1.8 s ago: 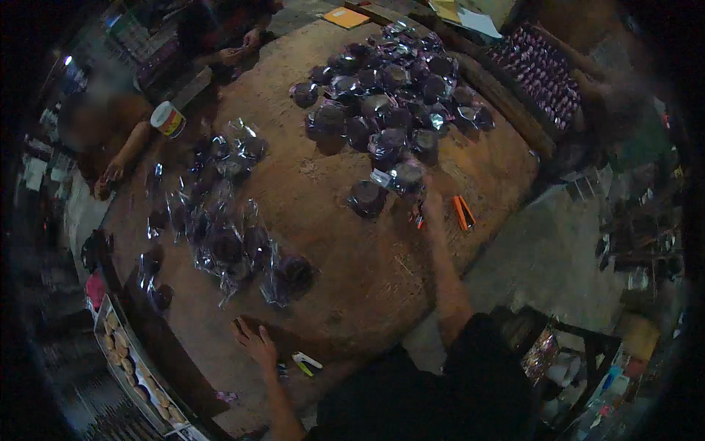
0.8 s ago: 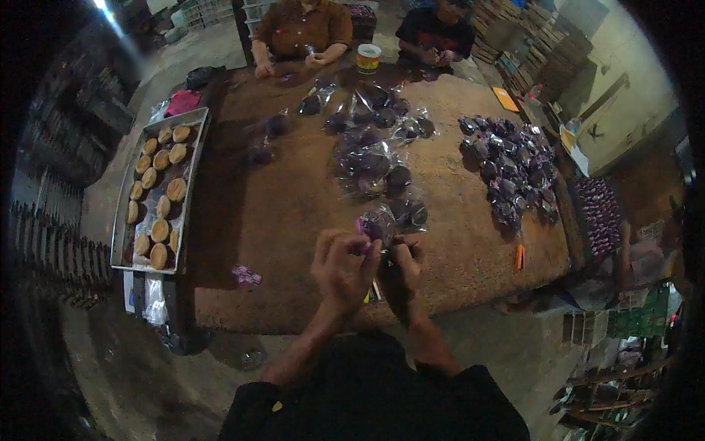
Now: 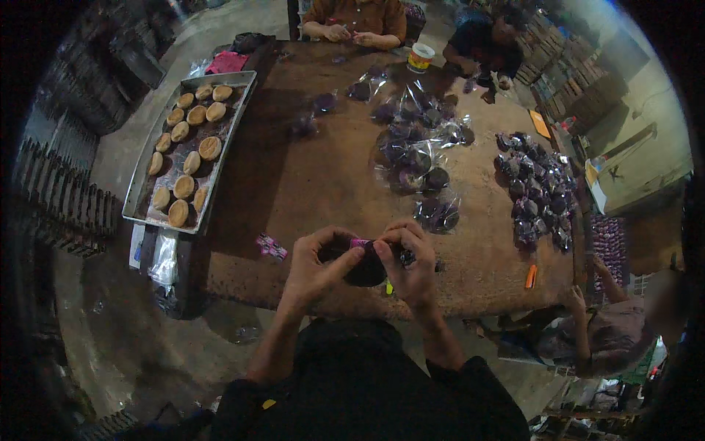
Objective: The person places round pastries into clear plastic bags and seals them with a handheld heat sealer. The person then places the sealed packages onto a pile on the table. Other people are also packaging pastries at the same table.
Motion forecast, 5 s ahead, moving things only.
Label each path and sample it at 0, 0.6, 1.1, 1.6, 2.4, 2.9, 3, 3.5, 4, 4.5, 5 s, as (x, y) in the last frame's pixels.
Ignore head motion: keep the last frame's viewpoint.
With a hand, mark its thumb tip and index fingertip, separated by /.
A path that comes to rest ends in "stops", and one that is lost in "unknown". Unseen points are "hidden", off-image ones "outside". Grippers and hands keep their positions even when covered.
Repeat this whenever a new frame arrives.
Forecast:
black and orange stapler: (404, 256) (420, 252) (420, 237) (427, 225) (411, 270) (412, 238) (413, 239) (432, 234) (454, 268) (430, 247) (503, 225)
bagged purple pastry: (362, 265) (380, 257) (380, 265) (381, 260) (363, 259) (379, 261) (376, 266) (384, 271) (423, 253) (437, 244) (524, 215)
pink paper label: (360, 244) (378, 234) (392, 243) (391, 257) (387, 285) hidden hidden hidden (438, 282) hidden hidden
left hand: (360, 252)/(355, 244) (375, 245)/(372, 236) (389, 257)/(380, 245) (381, 254)/(380, 245) (365, 300)/(373, 311) (377, 259)/(371, 250) (379, 261)/(373, 252) (384, 262)/(380, 254) (416, 297)/(421, 307) (418, 237)/(422, 222) (315, 252)/(306, 234)
right hand: (376, 244)/(384, 244) (392, 242)/(394, 235) (428, 205)/(414, 223) (418, 200)/(405, 223) (376, 265)/(389, 234) (426, 202)/(411, 224) (424, 204)/(409, 228) (425, 204)/(409, 232) (417, 248)/(429, 218) (416, 253)/(416, 236) (518, 210)/(513, 212)

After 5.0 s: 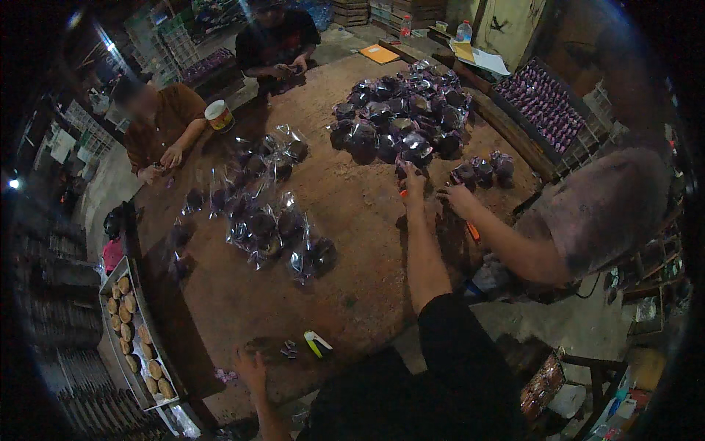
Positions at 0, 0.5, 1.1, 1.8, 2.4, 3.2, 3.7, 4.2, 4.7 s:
black and orange stapler: (404, 190) (364, 254) (312, 283) (257, 296) (245, 333) (247, 354) (243, 355) (236, 364) (240, 350)
bagged purple pastry: hidden hidden (305, 262) (244, 306) (231, 365) (225, 377) (221, 379) (220, 373) (237, 375)
left hand: (258, 354)/(242, 345) (238, 370)/(225, 367) (256, 338)/(231, 329) (251, 340)/(231, 325) (239, 363)/(236, 344) (209, 366)/(210, 357) (206, 373)/(211, 363) (211, 359)/(224, 358) (226, 362)/(228, 359)
right hand: (406, 163)/(405, 168) (354, 251)/(355, 256) (298, 283)/(302, 280) (244, 301)/(247, 297) (228, 332)/(233, 327) (226, 349)/(229, 351) (216, 348)/(224, 347) (229, 370)/(224, 353) (230, 356)/(225, 336)

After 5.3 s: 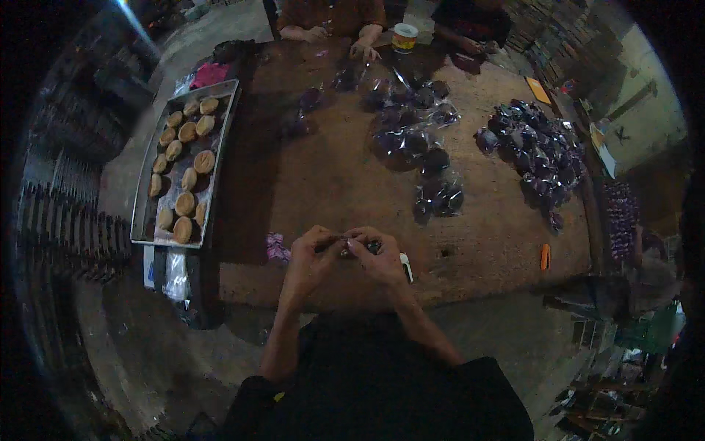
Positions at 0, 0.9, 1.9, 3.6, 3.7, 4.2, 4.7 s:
black and orange stapler: (372, 246) (366, 244) (301, 244) (433, 226) (435, 221) (431, 226) (435, 235)
bagged purple pastry: (344, 249) (346, 263) (261, 276) (392, 248) (400, 247) (415, 237) hidden
pink paper label: hidden hidden (280, 242) hidden hidden (404, 225) hidden
left hand: (339, 244)/(342, 233) (335, 261)/(332, 249) (252, 267)/(251, 263) (395, 245)/(394, 236) (402, 246)/(402, 236) (404, 222)/(400, 212) (427, 246)/(434, 249)
right hand: (349, 240)/(349, 239) (342, 244)/(344, 244) (291, 243)/(299, 237) (423, 205)/(412, 222) (427, 200)/(416, 217) (419, 232)/(414, 222) (446, 208)/(436, 209)

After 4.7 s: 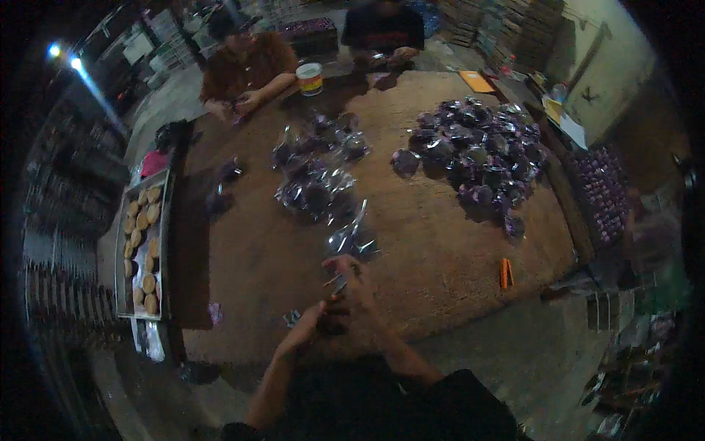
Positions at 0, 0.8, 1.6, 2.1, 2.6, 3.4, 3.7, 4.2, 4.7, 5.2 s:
black and orange stapler: (335, 291) (234, 332) (234, 347) (242, 333) (264, 321) (277, 302) (260, 311) (243, 334) (272, 293) (299, 301)
strip of metal staples: hidden (280, 320) (296, 302) (291, 309) (284, 318) hidden hidden hidden hidden hidden
left hand: (325, 305)/(341, 304) (238, 336)/(244, 330) (230, 335)/(237, 342) (244, 341)/(253, 320) (265, 329)/(275, 301) (284, 317)/(290, 295) (262, 327)/(272, 301) (243, 319)/(256, 313) (249, 266)/(262, 265) (210, 213)/(217, 211)
right hand: (339, 263)/(333, 264) (269, 301)/(269, 292) (287, 304)/(292, 298) (246, 334)/(241, 325) (275, 323)/(267, 314) (284, 305)/(280, 300) (270, 311)/(262, 305) (241, 301)/(237, 290) (276, 275)/(267, 279) (287, 295)/(290, 293)

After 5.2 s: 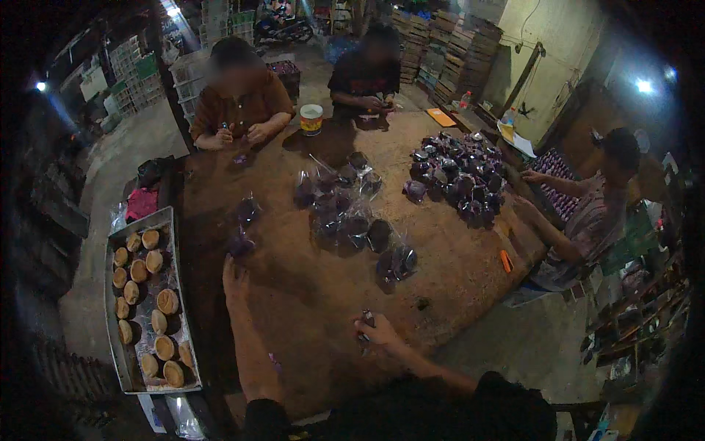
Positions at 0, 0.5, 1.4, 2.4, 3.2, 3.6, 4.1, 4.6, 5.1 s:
black and orange stapler: (366, 324) (389, 312) (433, 305) (401, 322) (396, 326) (393, 323) (380, 329) (328, 351) (273, 349)
bagged purple pastry: (240, 245) (238, 282) (416, 330) (389, 351) (386, 344) (388, 342) (378, 352) (336, 392) (306, 397)
left hand: (226, 258)/(229, 256) (249, 280)/(239, 270) (424, 327)/(416, 318) (369, 338)/(362, 335) (386, 343)/(381, 336) (381, 346)/(375, 338) (379, 350)/(374, 341) (325, 391)/(320, 390) (292, 399)/(290, 398)
right hand: (354, 321)/(351, 320) (378, 316)/(373, 305) (419, 309)/(412, 311) (388, 340)/(381, 335) (386, 335)/(381, 331) (385, 331)/(379, 325) (366, 338)/(364, 336) (318, 366)/(318, 364) (272, 355)/(272, 344)

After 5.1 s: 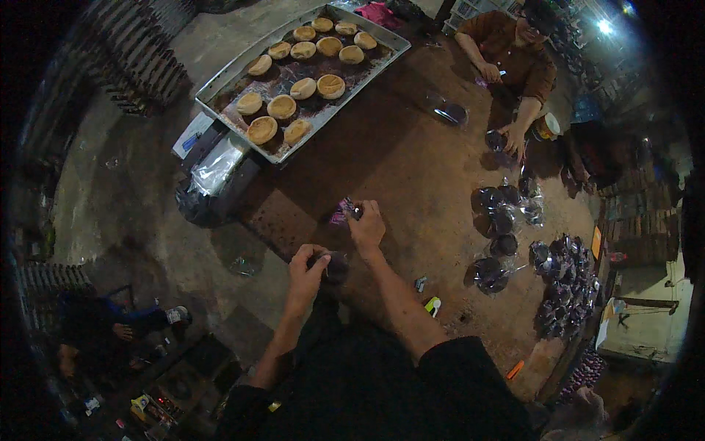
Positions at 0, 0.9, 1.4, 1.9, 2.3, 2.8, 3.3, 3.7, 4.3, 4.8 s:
black and orange stapler: (355, 209) (406, 248) (455, 285) (455, 315) (479, 316) (471, 295) (491, 297) (507, 280) (476, 307) (495, 331)
bagged purple pastry: (334, 268) (372, 291) (403, 312) (434, 322) (442, 321) (443, 315) (485, 284) hidden hidden hidden
bagged purple pastry: hidden hidden hidden hidden hidden hidden hidden (480, 269) (436, 292) (460, 313)
pink paper label: (340, 214) (387, 249) (435, 283) (441, 307) hidden hidden hidden hidden hidden hidden
left hand: (326, 257)/(324, 254) (371, 285)/(371, 278) (402, 305)/(403, 295) (438, 306)/(438, 297) (445, 313)/(446, 305) (446, 308)/(448, 303) (447, 287)/(444, 274) (423, 283)/(423, 277) (453, 294)/(448, 281) (478, 315)/(481, 308)
right hand: (347, 212)/(358, 206) (396, 247)/(396, 245) (445, 286)/(444, 274) (451, 316)/(452, 308) (479, 311)/(478, 308) (476, 282)/(463, 285) (488, 291)/(483, 285) (511, 270)/(509, 268) (474, 300)/(473, 297) (496, 318)/(489, 322)

